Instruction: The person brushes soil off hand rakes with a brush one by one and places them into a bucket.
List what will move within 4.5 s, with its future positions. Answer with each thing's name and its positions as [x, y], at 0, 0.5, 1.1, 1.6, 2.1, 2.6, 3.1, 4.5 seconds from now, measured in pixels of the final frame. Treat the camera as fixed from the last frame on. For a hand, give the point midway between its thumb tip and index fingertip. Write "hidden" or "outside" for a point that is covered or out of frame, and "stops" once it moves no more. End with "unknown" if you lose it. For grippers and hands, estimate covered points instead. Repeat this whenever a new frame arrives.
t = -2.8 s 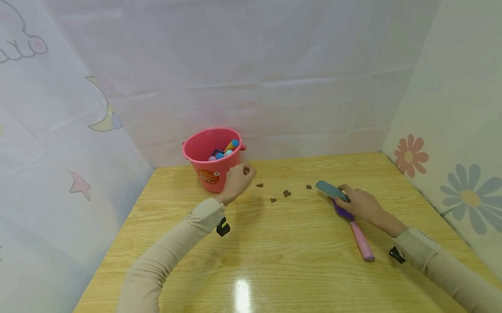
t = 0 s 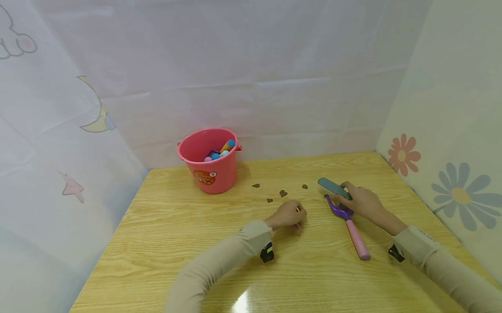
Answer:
purple hand rake with pink handle: [350, 223] [350, 223] [350, 223] [350, 223] [350, 224] [348, 223] [347, 223] [339, 218]
gray-blue brush: [340, 191] [345, 188] stops
left hand: [311, 216] [328, 227] [350, 233] [357, 237] [359, 240] [359, 240] [359, 239] [350, 232]
right hand: [346, 193] [350, 191] stops

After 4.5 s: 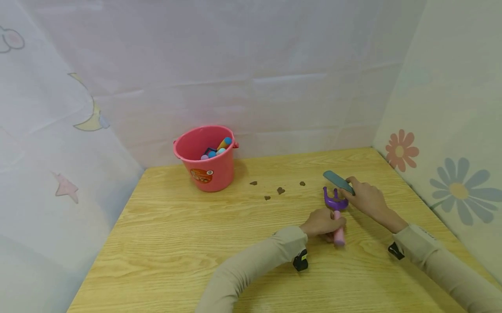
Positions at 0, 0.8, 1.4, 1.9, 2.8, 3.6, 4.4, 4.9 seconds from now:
purple hand rake with pink handle: [337, 215] [331, 211] [319, 204] [306, 199] [284, 192] [278, 191] stops
gray-blue brush: [345, 185] [343, 185] [339, 185] [331, 186] [322, 188] [307, 186] stops
left hand: [348, 229] [339, 222] [327, 214] [315, 210] [291, 202] [285, 200] stops
right hand: [351, 187] [349, 186] [345, 187] [336, 188] [327, 190] [311, 188] stops

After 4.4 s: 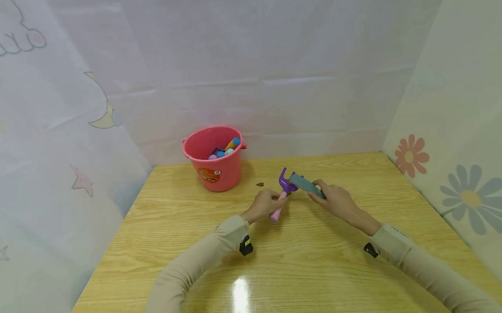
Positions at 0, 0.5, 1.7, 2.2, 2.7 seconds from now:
purple hand rake with pink handle: [284, 194] [283, 195] [278, 186] [278, 175] [273, 163]
left hand: [291, 202] [290, 203] [286, 195] [285, 185] [281, 174]

